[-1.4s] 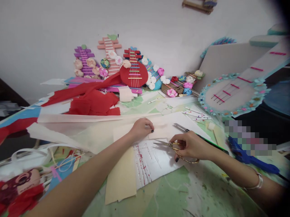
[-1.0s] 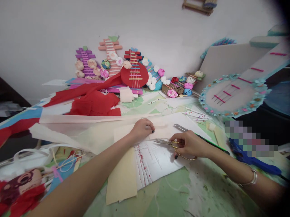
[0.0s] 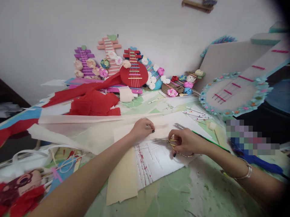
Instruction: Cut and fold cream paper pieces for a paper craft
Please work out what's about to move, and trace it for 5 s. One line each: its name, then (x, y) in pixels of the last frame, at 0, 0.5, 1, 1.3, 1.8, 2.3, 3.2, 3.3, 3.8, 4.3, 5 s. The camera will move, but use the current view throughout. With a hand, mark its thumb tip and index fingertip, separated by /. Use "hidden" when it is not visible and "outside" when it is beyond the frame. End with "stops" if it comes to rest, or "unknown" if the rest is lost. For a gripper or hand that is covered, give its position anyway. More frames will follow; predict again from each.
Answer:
gold-handled scissors: (169, 142) (165, 140) (165, 140) (164, 139) (165, 139) (165, 140) (183, 122) (180, 125) (188, 128) (178, 138) (175, 138)
small cream paper piece: (160, 131) (159, 131) (158, 131) (158, 132) (158, 131) (158, 132) (160, 117) (163, 119) (168, 132) (169, 163) (158, 142)
left hand: (152, 130)/(155, 130) (151, 130)/(155, 130) (151, 130)/(155, 130) (151, 130)/(155, 130) (151, 130)/(155, 130) (151, 130)/(155, 130) (155, 114)/(153, 108) (160, 115)/(155, 106) (165, 134)/(156, 126) (175, 151)/(171, 139) (161, 137)/(154, 133)
right hand: (173, 151)/(170, 141) (170, 148)/(166, 140) (173, 144)/(166, 140) (174, 143)/(167, 140) (174, 142)/(167, 140) (175, 142)/(169, 141) (176, 120)/(177, 123) (173, 127)/(175, 126) (178, 134)/(182, 131) (172, 147)/(174, 141) (168, 146)/(171, 141)

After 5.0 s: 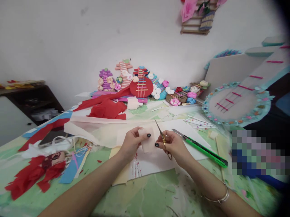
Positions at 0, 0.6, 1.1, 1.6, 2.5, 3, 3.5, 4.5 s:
gold-handled scissors: (163, 138) (162, 140) (159, 144) (159, 148) (158, 146) stops
small cream paper piece: (148, 140) (146, 138) (145, 136) (144, 137) (143, 136) (144, 136) (143, 137) (145, 138)
left hand: (150, 135)/(146, 132) (150, 135)/(148, 133) (144, 130)/(143, 128) (143, 129)/(143, 129) (142, 128)/(142, 128) (143, 128)/(142, 128) (143, 128)/(142, 128) (147, 133)/(147, 132)
right hand: (155, 144)/(160, 141) (155, 144)/(159, 142) (153, 144)/(155, 149) (151, 147)/(151, 152) (153, 146)/(153, 152) stops

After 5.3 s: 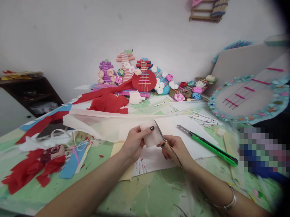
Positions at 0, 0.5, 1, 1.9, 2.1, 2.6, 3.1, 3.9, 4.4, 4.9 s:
small cream paper piece: (151, 134) (152, 134) (151, 134) (146, 128) stops
left hand: (154, 128)/(153, 127) (154, 128)/(153, 127) (154, 127)/(153, 127) (144, 120)/(144, 119) (145, 120)/(144, 119) stops

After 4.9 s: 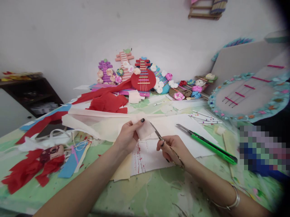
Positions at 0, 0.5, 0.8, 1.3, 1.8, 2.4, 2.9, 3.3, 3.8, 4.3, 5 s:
gold-handled scissors: (163, 141) (164, 140) (163, 140) (164, 141) (163, 140) (164, 140) (164, 140) (164, 139) (164, 140) (170, 134) (169, 133)
small cream paper piece: (145, 128) (145, 129) (147, 131) (147, 132) (148, 132) (149, 134) (150, 135) (150, 135) (150, 135) (151, 134) (150, 131)
left hand: (145, 120)/(144, 120) (146, 121)/(144, 119) (149, 123)/(148, 123) (151, 126)/(150, 124) (151, 126)/(150, 125) (153, 128)/(153, 127) (155, 129)/(154, 129) (155, 130)/(154, 129) (155, 130)/(154, 129) (153, 127)/(151, 126) (149, 125)/(148, 123)
right hand: (155, 143)/(159, 152) (159, 137)/(159, 149) (157, 140)/(159, 150) (155, 141)/(159, 150) (155, 140)/(159, 150) (156, 139)/(159, 149) (157, 138)/(159, 148) (155, 140)/(159, 149) (154, 141)/(160, 149) (165, 131)/(163, 143) (164, 131)/(163, 141)

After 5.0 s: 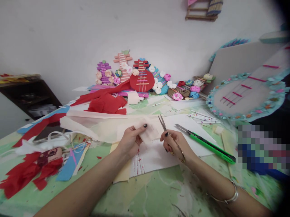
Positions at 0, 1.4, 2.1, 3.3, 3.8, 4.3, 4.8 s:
gold-handled scissors: (168, 133) (164, 140) (166, 137) (164, 138) (163, 139) (163, 139) (167, 134)
left hand: (147, 126)/(147, 123) (148, 125)/(147, 123) (147, 125)/(147, 123) (150, 127)/(149, 125) (153, 130)/(153, 129) (153, 131)/(152, 129) (151, 129)/(149, 126)
right hand: (163, 132)/(162, 142) (156, 139)/(159, 149) (158, 137)/(161, 147) (157, 139)/(160, 147) (155, 142)/(162, 148) (154, 141)/(161, 150) (163, 131)/(161, 142)

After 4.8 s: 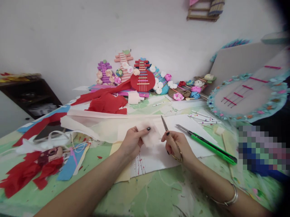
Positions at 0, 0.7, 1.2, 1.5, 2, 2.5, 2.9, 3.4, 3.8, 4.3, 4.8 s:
gold-handled scissors: (169, 134) (175, 132) (171, 135) (178, 131) (180, 131) (171, 135) (178, 129) (208, 119) (218, 120) (216, 118) (209, 119)
small cream paper piece: (151, 134) (153, 134) (156, 142) (155, 141) (155, 140) (156, 137) (157, 130) (197, 110) (211, 109) (206, 112) (192, 114)
large cream paper sheet: (100, 126) (100, 126) (100, 126) (100, 126) (100, 126) (100, 126) (100, 126) (100, 126) (100, 126) (92, 121) (103, 124)
left hand: (152, 129)/(150, 126) (157, 134)/(155, 128) (161, 137)/(158, 135) (160, 137)/(157, 135) (160, 137)/(157, 135) (156, 137)/(156, 132) (152, 131)/(159, 130) (153, 141)/(154, 133) (147, 134)/(146, 126) (125, 119)/(125, 116) (123, 116)/(121, 114)
right hand: (164, 131)/(162, 142) (166, 131)/(167, 133) (161, 137)/(161, 137) (167, 131)/(167, 132) (169, 128)/(170, 131) (162, 137)/(165, 141) (168, 130)/(173, 136) (195, 116)/(199, 124) (208, 115)/(211, 121) (204, 114)/(207, 124) (198, 115)/(204, 128)

